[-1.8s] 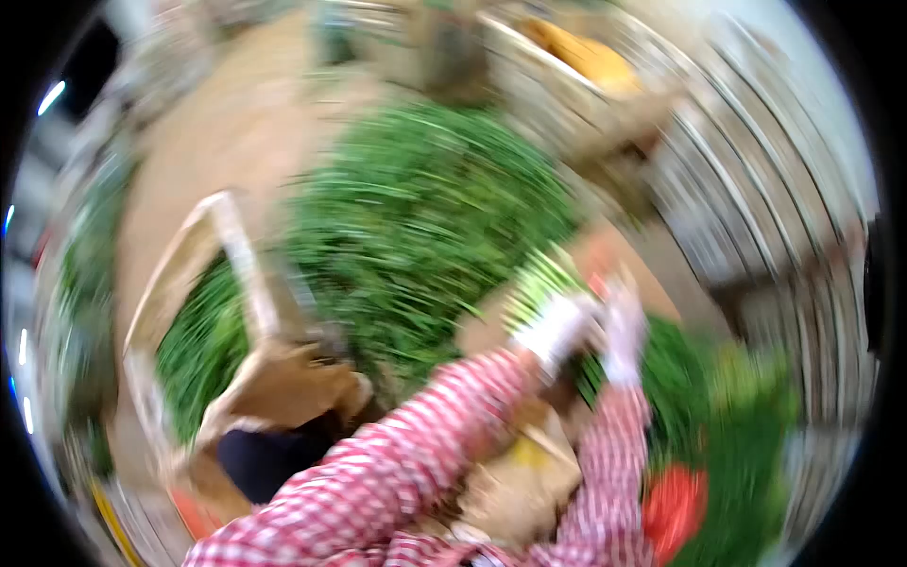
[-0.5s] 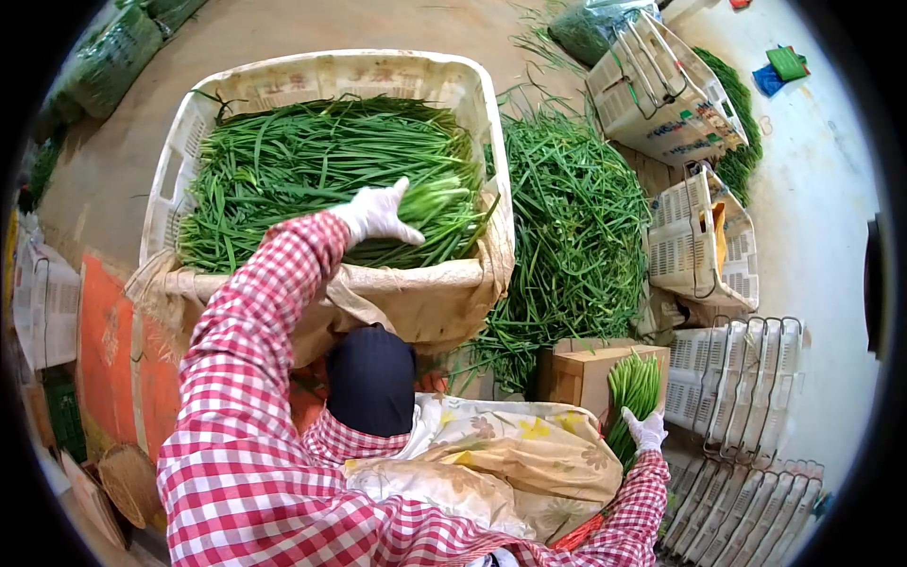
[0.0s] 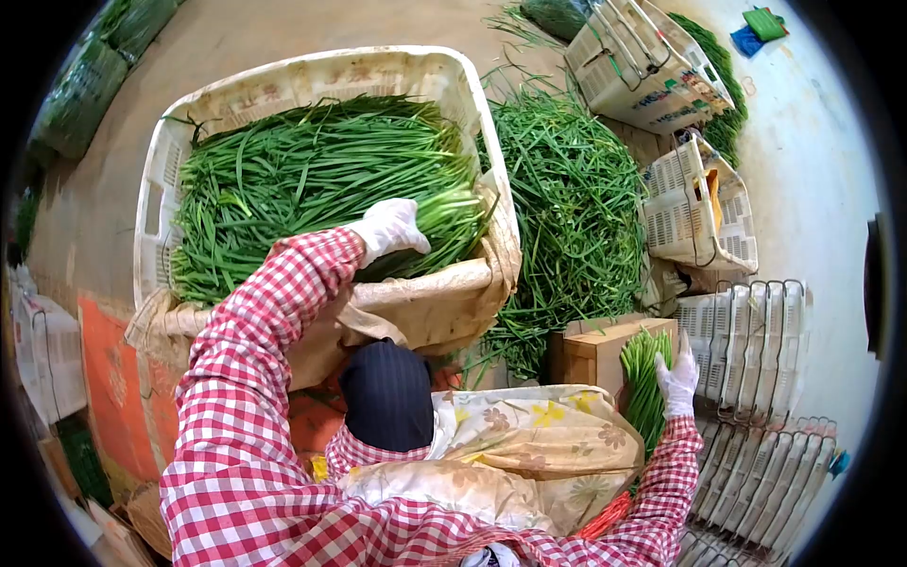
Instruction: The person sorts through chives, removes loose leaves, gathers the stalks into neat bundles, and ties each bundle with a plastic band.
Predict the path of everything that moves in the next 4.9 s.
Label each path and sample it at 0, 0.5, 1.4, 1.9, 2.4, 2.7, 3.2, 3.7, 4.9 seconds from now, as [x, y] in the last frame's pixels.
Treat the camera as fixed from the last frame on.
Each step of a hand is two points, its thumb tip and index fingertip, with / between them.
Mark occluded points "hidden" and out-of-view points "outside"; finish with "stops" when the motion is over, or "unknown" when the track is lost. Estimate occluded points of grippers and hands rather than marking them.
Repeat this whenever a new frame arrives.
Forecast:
bunch of green chives: [397, 230] [367, 193] [358, 203] hidden [452, 495] [436, 493] [452, 512] [438, 484] [453, 504]
left hand: [428, 250]/[411, 225] [364, 188]/[372, 163] [270, 263]/[239, 187] [44, 393]/[36, 345] [398, 523]/[418, 469] [406, 502]/[412, 483] [422, 529]/[431, 494] [388, 514]/[409, 482] [454, 556]/[444, 496]
right hand: [657, 358]/[686, 331] [432, 228]/[486, 179] [421, 124]/[435, 102] unknown

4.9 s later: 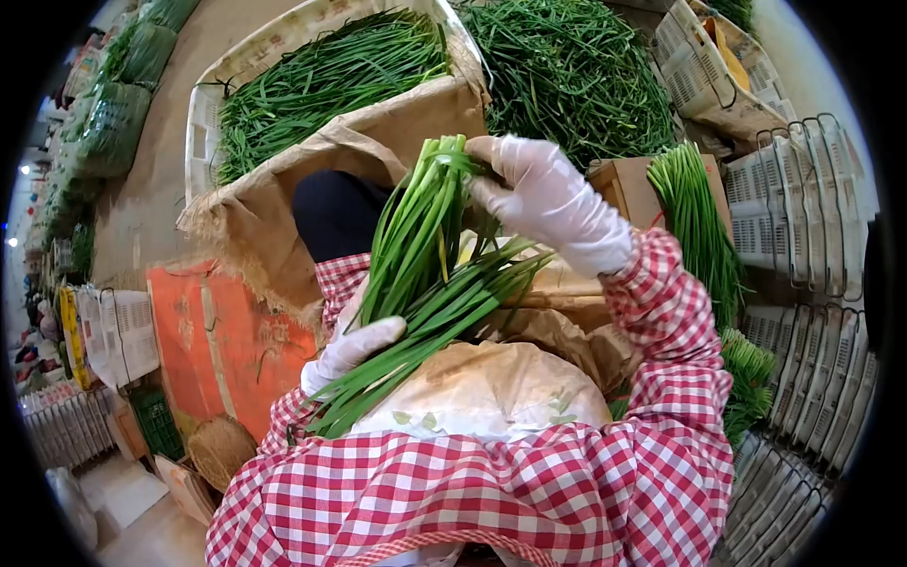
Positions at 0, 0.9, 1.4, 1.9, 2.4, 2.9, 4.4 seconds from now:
bunch of green chives: [414, 269] [432, 259] [433, 261] [436, 264] [432, 265] [416, 261] [422, 263]
left hand: [398, 327]/[407, 265] [375, 284]/[409, 276] [364, 283]/[400, 277] [372, 284]/[404, 281] [360, 285]/[397, 277] [347, 286]/[388, 270] [343, 297]/[383, 279]
right hand: [469, 178]/[459, 151] [541, 125]/[546, 131] [524, 155]/[516, 152] [472, 217]/[476, 187] [569, 109]/[565, 115] [551, 253]/[550, 249] [493, 242]/[485, 233]

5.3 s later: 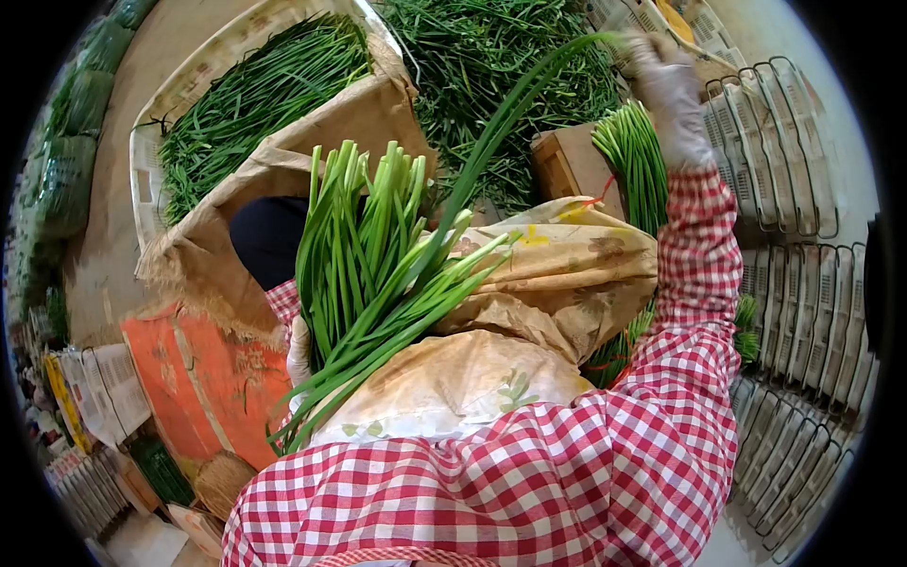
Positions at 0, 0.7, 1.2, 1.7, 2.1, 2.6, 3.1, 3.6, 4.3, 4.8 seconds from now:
bunch of green chives: hidden hidden hidden hidden hidden hidden hidden [440, 212] [394, 246] [361, 252]
right hand: [619, 31]/[618, 45] [446, 182]/[448, 180] [496, 234]/[509, 236] [430, 169]/[447, 136] [445, 57]/[441, 51] [398, 152]/[395, 145] [483, 260]/[462, 228] [452, 145]/[389, 145] [543, 66]/[506, 76] [447, 150]/[433, 142]

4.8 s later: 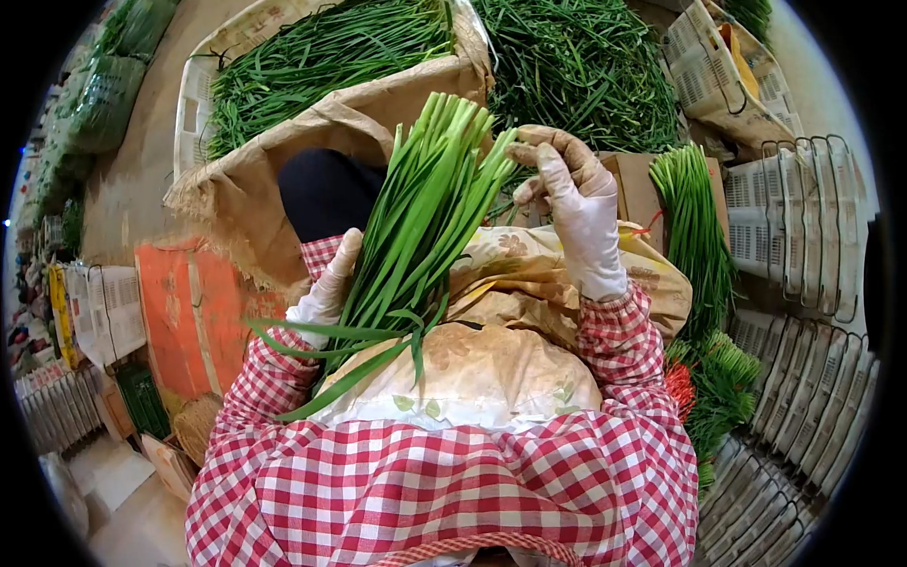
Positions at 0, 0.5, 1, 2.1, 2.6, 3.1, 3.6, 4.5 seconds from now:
bunch of green chives: [418, 227] [396, 237] [386, 225] [431, 222] [401, 222] [460, 160] [604, 149] [484, 217]
left hand: [353, 233]/[405, 239] [318, 226]/[396, 223] [308, 241]/[368, 230] [416, 297]/[423, 223] [321, 192]/[403, 201] [488, 239]/[432, 139] [435, 123]/[501, 104] [425, 95]/[478, 71]
right hand: [537, 149]/[522, 138] [434, 202]/[464, 136] [583, 89]/[603, 64] [650, 56]/[647, 41] [476, 210]/[460, 213] [431, 178]/[435, 149] [563, 164]/[575, 115] [480, 148]/[479, 184]

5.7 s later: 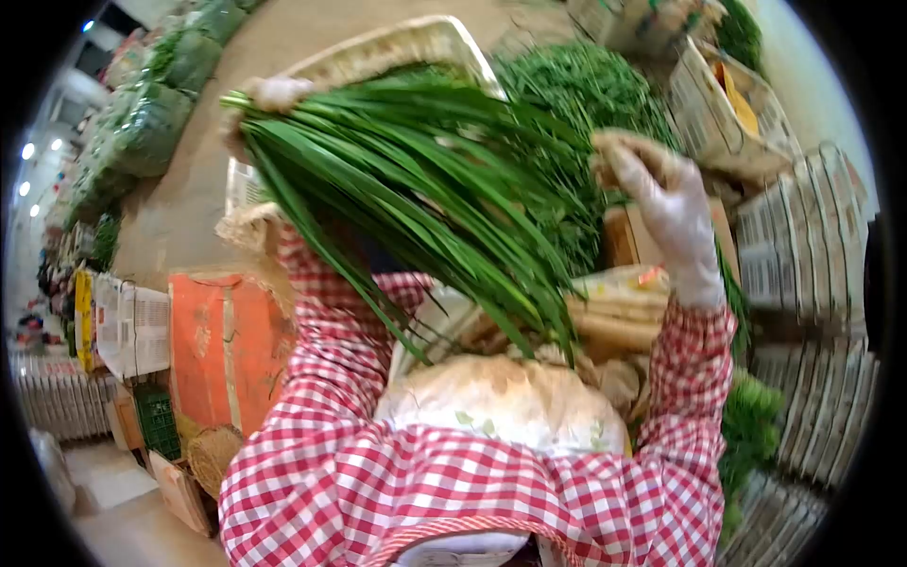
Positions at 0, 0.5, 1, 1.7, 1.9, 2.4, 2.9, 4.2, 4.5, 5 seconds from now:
bunch of green chives: [411, 177] [390, 190] [475, 139] [746, 75] [802, 204] [727, 251] [731, 261] [730, 282] [714, 266] [714, 266]
red plastic band: [667, 269] [667, 269] [667, 269] [667, 269] [667, 269] [667, 269] [667, 269] [644, 279] [653, 277] [650, 290]
left hand: [229, 115]/[250, 95] [341, 80]/[377, 62] [665, 136]/[650, 109] unknown
right hand: [613, 153]/[604, 143] [491, 162]/[517, 55] [505, 191]/[550, 103] [729, 78]/[739, 72] [798, 198]/[804, 198] [709, 252]/[739, 238] [695, 257]/[718, 239] [713, 222]/[709, 225] stops

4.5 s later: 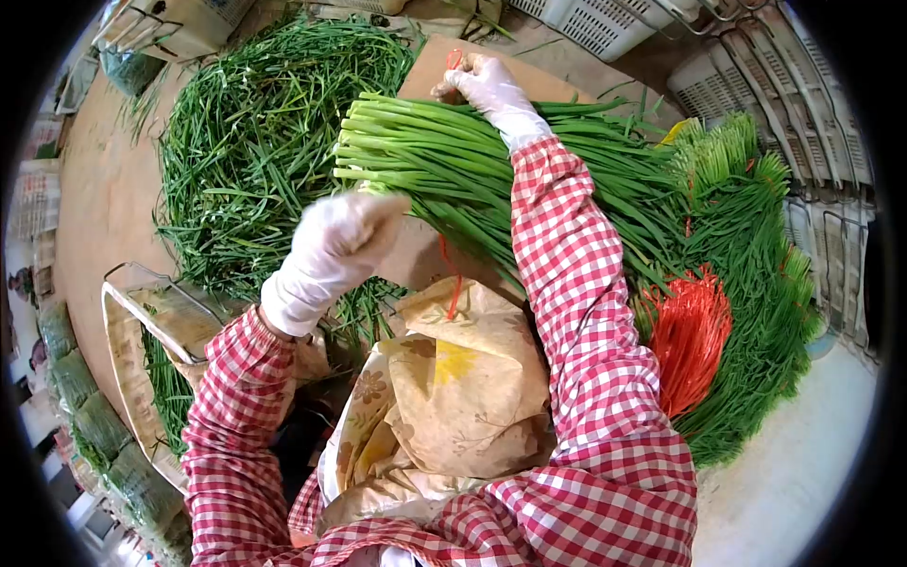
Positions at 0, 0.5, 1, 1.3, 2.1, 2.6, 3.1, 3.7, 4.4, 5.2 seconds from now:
bunch of green chives: [496, 167] [496, 167] [488, 161] [519, 166] [518, 174] [512, 180] [514, 186] [521, 183] [543, 189] [516, 154]
red plastic band: [446, 252] [457, 272] [478, 226] [466, 141] [439, 175] [436, 200] [444, 188] [474, 187] [463, 173] [453, 161]
left hand: [396, 218]/[410, 205] [427, 264]/[451, 248] [462, 229]/[477, 224] [462, 161]/[479, 172] [436, 124]/[457, 141] [439, 128]/[459, 147] [441, 149]/[383, 53] [399, 218]/[383, 168] [454, 203]/[451, 153] [450, 102]/[437, 122]
right hand: [444, 76]/[445, 77] [453, 72]/[455, 75] [446, 98]/[451, 94] [435, 112]/[442, 106] [440, 124]/[438, 117] [439, 115]/[433, 125] [448, 118]/[449, 128] [506, 199]/[506, 197] [441, 191]/[447, 187] [445, 213]/[429, 206]

